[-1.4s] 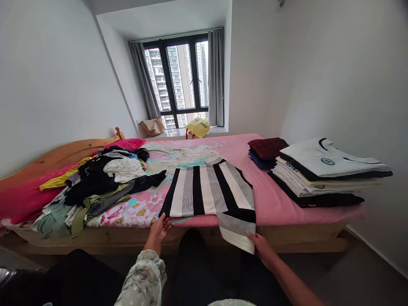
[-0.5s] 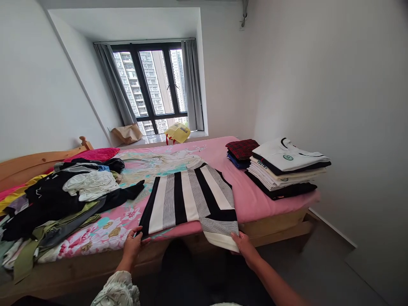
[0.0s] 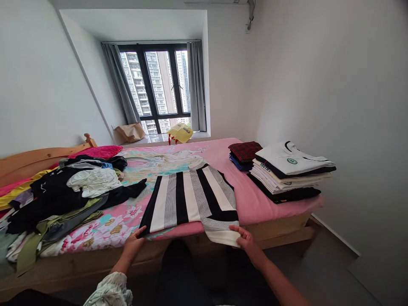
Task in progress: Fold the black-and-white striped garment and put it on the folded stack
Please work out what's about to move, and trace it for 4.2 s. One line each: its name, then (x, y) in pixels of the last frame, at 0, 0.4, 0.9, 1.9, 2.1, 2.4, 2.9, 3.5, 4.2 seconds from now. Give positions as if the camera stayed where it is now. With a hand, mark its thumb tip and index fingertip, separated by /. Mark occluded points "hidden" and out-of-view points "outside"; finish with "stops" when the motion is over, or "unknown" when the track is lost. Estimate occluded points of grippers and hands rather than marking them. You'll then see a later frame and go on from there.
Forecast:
left hand: (144, 238)/(147, 227) (143, 233)/(148, 226) (142, 234)/(147, 228) (145, 220)/(144, 218) (153, 201)/(151, 204) (153, 208)/(151, 214) (154, 211)/(148, 219) (151, 214)/(147, 224) (149, 211)/(149, 211)
right hand: (234, 236)/(229, 226) (234, 237)/(227, 221) (236, 226)/(232, 230) (232, 190)/(232, 198) (224, 169)/(224, 170) (232, 186)/(233, 188) (232, 196)/(235, 201) (232, 197)/(235, 202) (234, 193)/(236, 195)

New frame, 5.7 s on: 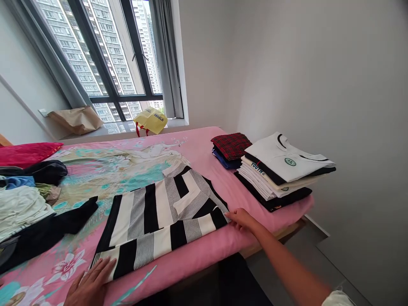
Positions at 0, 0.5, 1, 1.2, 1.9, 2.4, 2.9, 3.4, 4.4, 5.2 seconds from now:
black-and-white striped shirt: (163, 219) (170, 226) (174, 228) (175, 230) (178, 228) (178, 228) (184, 231) (177, 232) (175, 237) (176, 239)
left hand: (100, 285)/(113, 263) outside/(107, 278) (134, 272)/(130, 252) (132, 273)/(129, 254) (127, 206)/(122, 201) (123, 205)/(124, 201) (124, 205)/(125, 201) (121, 201)/(121, 204) (99, 274)/(108, 264) (102, 264)/(110, 260)
right hand: (225, 213)/(231, 219) (237, 226)/(242, 228) (185, 233)/(185, 218) (185, 235)/(185, 219) (189, 227)/(186, 213) (175, 208)/(170, 200) (181, 173)/(183, 170) (184, 167)/(183, 166) (219, 231)/(209, 225) (207, 215)/(213, 223)

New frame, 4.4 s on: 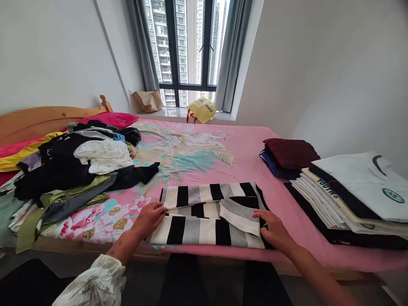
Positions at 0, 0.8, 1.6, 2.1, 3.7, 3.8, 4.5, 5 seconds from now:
black-and-white striped shirt: (210, 215) (210, 216) (210, 215) (210, 213) (206, 203) (207, 205) (214, 206) (215, 202)
left hand: (162, 214)/(166, 211) (163, 209)/(167, 208) (169, 184)/(169, 185) (164, 206)/(169, 206) unknown
right hand: (264, 228)/(253, 218) (251, 209)/(256, 218) (246, 176)/(246, 183) (245, 195)/(248, 198) (274, 227)/(275, 226) (275, 228)/(275, 228) (273, 229)/(275, 236) (232, 217)/(226, 215)

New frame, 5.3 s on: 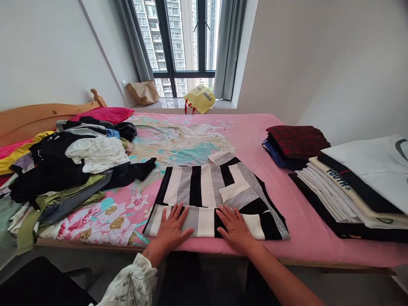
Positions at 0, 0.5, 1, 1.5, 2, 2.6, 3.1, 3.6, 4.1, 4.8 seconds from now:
black-and-white striped shirt: (214, 198) (209, 198) (213, 197) (213, 198) (212, 200) (209, 201) (209, 201) (210, 204) (209, 208) (210, 209)
left hand: (191, 227)/(188, 207) (152, 221)/(150, 211) (156, 212)/(160, 199) (155, 221)/(146, 226) (154, 222)/(144, 227) (177, 222)/(174, 205) (176, 172)/(177, 168) (175, 171)/(175, 164) (163, 181)/(167, 182) (152, 212)/(156, 201)
right hand: (219, 227)/(215, 211) (275, 226)/(273, 219) (276, 225)/(278, 224) (278, 227)/(279, 230) (276, 222)/(280, 230) (228, 213)/(226, 200) (218, 176)/(216, 170) (224, 155)/(226, 151) (246, 165)/(246, 161) (258, 225)/(253, 225)

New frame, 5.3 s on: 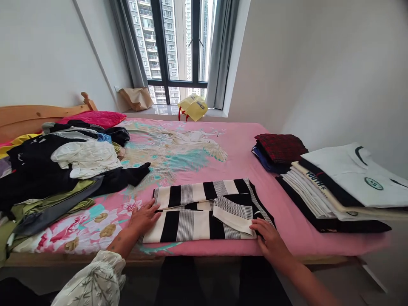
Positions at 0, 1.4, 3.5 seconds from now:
right hand: (260, 236)/(251, 229) (234, 181)/(240, 175) outside

